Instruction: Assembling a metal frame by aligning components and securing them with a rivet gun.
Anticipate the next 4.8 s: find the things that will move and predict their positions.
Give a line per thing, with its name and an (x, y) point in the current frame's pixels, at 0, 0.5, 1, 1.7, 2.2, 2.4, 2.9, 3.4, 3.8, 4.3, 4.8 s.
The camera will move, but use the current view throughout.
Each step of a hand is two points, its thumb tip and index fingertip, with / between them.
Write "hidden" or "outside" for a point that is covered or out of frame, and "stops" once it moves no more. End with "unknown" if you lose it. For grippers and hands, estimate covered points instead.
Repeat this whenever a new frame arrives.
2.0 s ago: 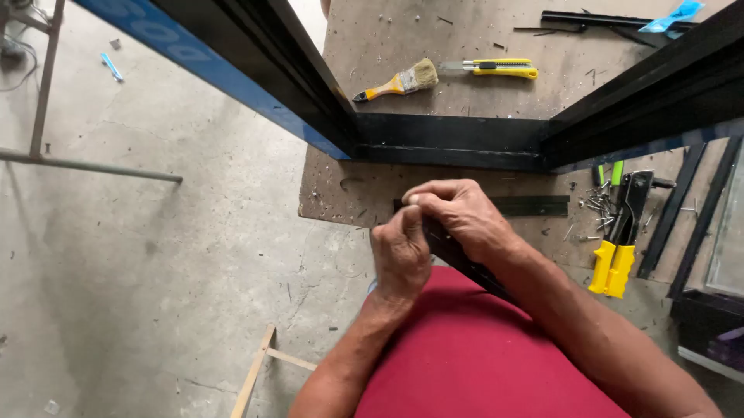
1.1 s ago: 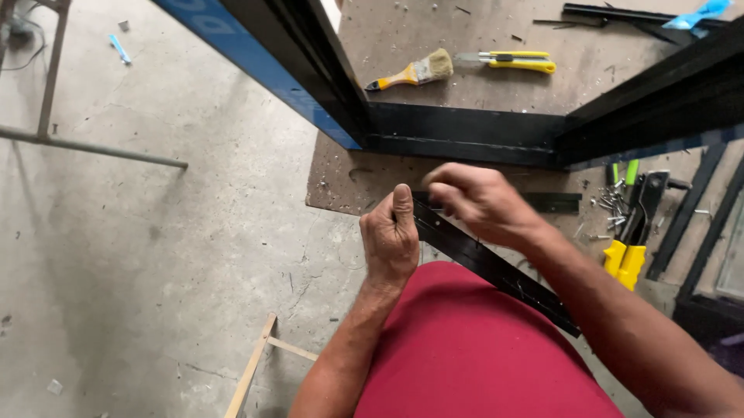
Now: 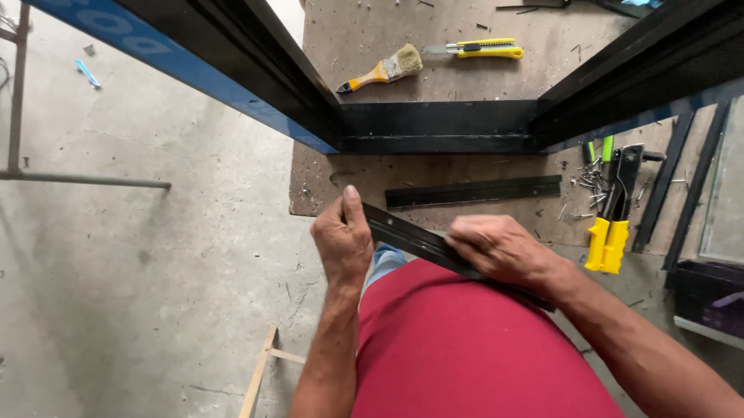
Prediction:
black metal channel strip: (444, 252) (465, 265) (449, 259) (452, 263) (426, 259) (448, 262) (405, 233) (451, 243) (425, 284) (416, 271) (431, 266)
left hand: (349, 190)/(359, 227) (376, 196)/(380, 232) (353, 197)/(358, 236) (360, 206)/(367, 240) (329, 215)/(346, 251) (363, 212)/(375, 248) (263, 216)/(295, 238) (376, 209)/(357, 187) (511, 259)/(508, 255) (517, 281)/(510, 277) (518, 258)/(518, 245)
right hand: (452, 243)/(457, 249) (445, 241)/(471, 258) (472, 257)/(473, 284) (489, 269)/(483, 285) (500, 268)/(492, 279) (447, 245)/(438, 251) (564, 250)/(562, 259) (554, 228)/(542, 219) (532, 239)/(539, 252) (553, 268)/(544, 276) (543, 268)/(534, 284)

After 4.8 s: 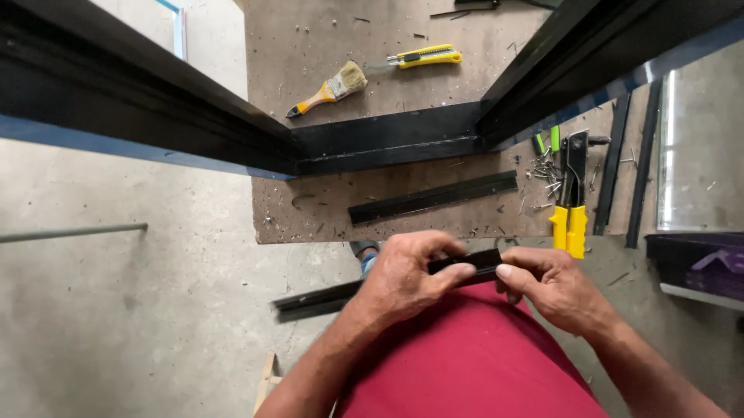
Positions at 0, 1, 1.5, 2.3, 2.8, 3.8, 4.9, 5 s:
black metal channel strip: (389, 284) (398, 279) (416, 268) (436, 253) (453, 193) (373, 159) (391, 133) (392, 134)
left hand: (468, 267)/(467, 253) (475, 245)/(475, 243) (433, 250)/(426, 254) (345, 249)/(334, 265) (378, 224)/(382, 213) (358, 165)/(365, 155) (387, 155)/(385, 128) (388, 155)/(386, 128)
right hand: (498, 271)/(493, 288) (499, 274)/(490, 283) (523, 246)/(511, 241) (527, 222)/(525, 237) (528, 201)/(524, 213) (447, 180)/(453, 198) (473, 166)/(470, 169) (474, 168)/(470, 171)

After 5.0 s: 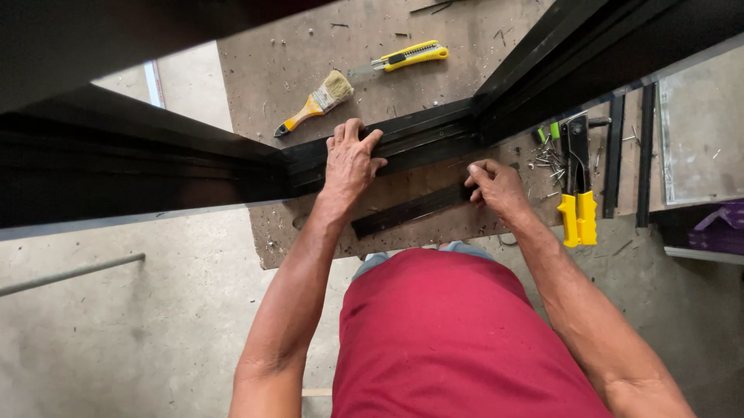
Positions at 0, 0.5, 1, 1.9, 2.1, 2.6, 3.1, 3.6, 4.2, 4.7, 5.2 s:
left hand: (384, 164)/(379, 137) (384, 172)/(383, 143) (382, 165)/(378, 134) (381, 145)/(377, 117) (378, 185)/(357, 163) (294, 177)/(307, 180) (305, 175)/(314, 179) (304, 174)/(316, 190) (306, 171)/(321, 185) (433, 156)/(416, 125) (478, 119)/(474, 113)
right hand: (474, 166)/(470, 168) (472, 167)/(469, 173) (477, 163)/(473, 165) (389, 132)/(380, 124) (344, 142)/(337, 125) (317, 158)/(297, 155) (326, 155)/(311, 156) (326, 151)/(303, 154) (329, 155)/(304, 145) (487, 192)/(489, 184) (503, 139)/(527, 110)

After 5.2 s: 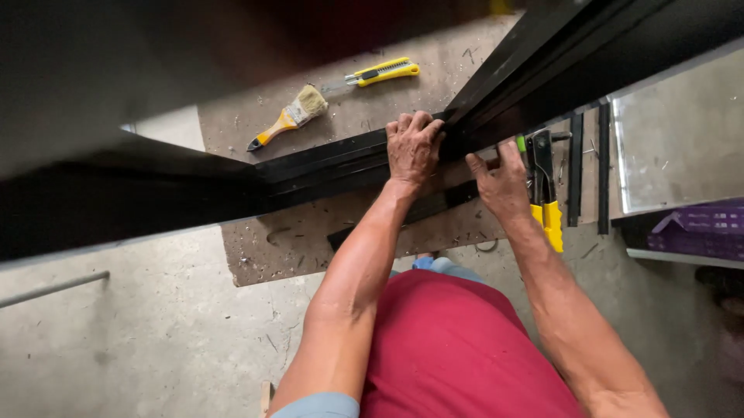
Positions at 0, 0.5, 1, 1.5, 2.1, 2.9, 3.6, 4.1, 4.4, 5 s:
yellow-handled rivet gun: (544, 192) (544, 192) (539, 192) (643, 211) (641, 289) (656, 252) (621, 258) (622, 251) (594, 250) (530, 249)
small silver rivet: hidden hidden hidden hidden hidden (575, 185) (543, 194) (522, 200) (498, 215) (446, 228)
left hand: (446, 134)/(442, 128) (432, 144)/(431, 119) (368, 262)/(369, 256) (417, 262)/(417, 256) (525, 163)/(526, 168) (553, 195)/(569, 188) (494, 218)/(502, 214) (506, 225)/(519, 219) (484, 232)/(499, 227) (445, 258)/(445, 238)
right hand: (470, 153)/(490, 126) (531, 175)/(549, 157) (527, 209)/(543, 200) (636, 225)/(635, 224) (630, 298)/(612, 266) (646, 267)/(610, 238) (630, 257)/(599, 210) (636, 261)/(599, 241) (609, 253)/(581, 243) (547, 235)/(510, 227)

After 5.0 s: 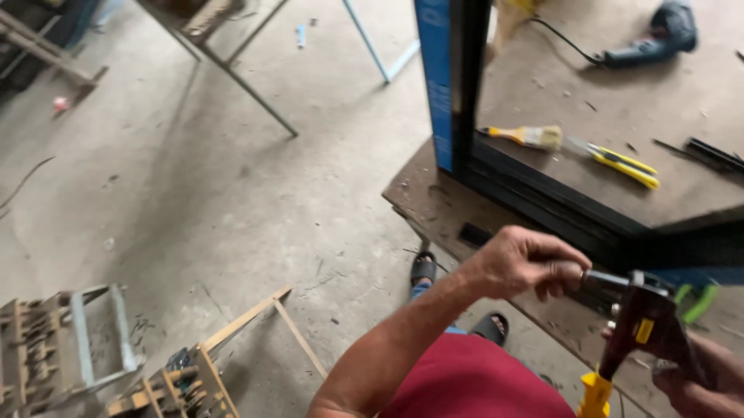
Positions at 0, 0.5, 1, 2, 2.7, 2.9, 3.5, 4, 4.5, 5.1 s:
yellow-handled rivet gun: (637, 354) (549, 299) (531, 287) (499, 220) (508, 225) (521, 222) (511, 216) (518, 210) stops
small silver rivet: (582, 275) (501, 219) (485, 211) hidden hidden hidden hidden hidden hidden hidden
left hand: (577, 273)/(588, 266) (505, 204)/(550, 215) (489, 199)/(531, 201) (475, 177)/(444, 151) (475, 184)/(447, 160) (475, 181)/(448, 162) (478, 176)/(449, 161) (480, 180)/(447, 161) (481, 181)/(447, 163) (482, 188)/(450, 164)
right hand: (657, 373)/(626, 339) (576, 314)/(544, 303) (529, 294)/(496, 293) (481, 203)/(487, 212) (489, 211)/(498, 215) (501, 209)/(508, 213) (488, 186)/(499, 198) (486, 183)/(503, 199) (481, 187)/(498, 199) (479, 186)/(498, 202)

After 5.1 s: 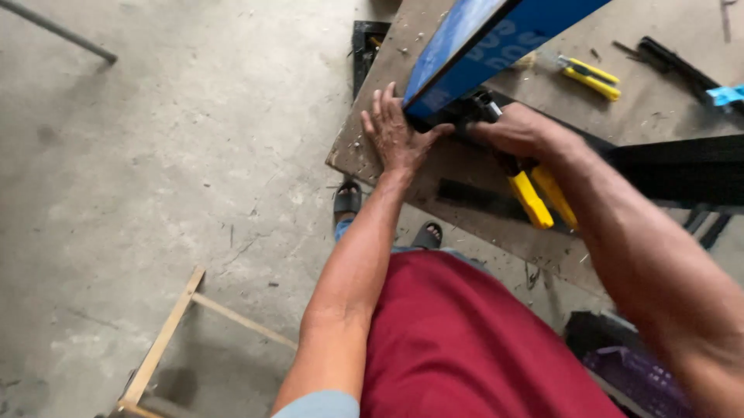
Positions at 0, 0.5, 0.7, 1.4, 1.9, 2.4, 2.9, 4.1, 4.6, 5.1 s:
yellow-handled rivet gun: (517, 160) (495, 174) (489, 175) (487, 172) (505, 171) (501, 170) (497, 173) (499, 182) stops
left hand: (452, 129)/(406, 102) (421, 121)/(389, 74) (424, 147)/(416, 125) (434, 109)/(428, 75) (440, 136)/(425, 141) (441, 110)/(409, 71) (439, 112)/(411, 105) (457, 76)/(444, 81) (453, 72)/(439, 78) (456, 78)/(443, 79)
right hand: (467, 138)/(486, 152) (471, 156)/(473, 150) (466, 148)/(469, 148) (463, 143)/(463, 149) (469, 141)/(478, 155) (467, 139)/(476, 154) (468, 140)/(474, 157) (491, 146)/(481, 144) (487, 147)/(480, 145) (484, 146)/(479, 145)

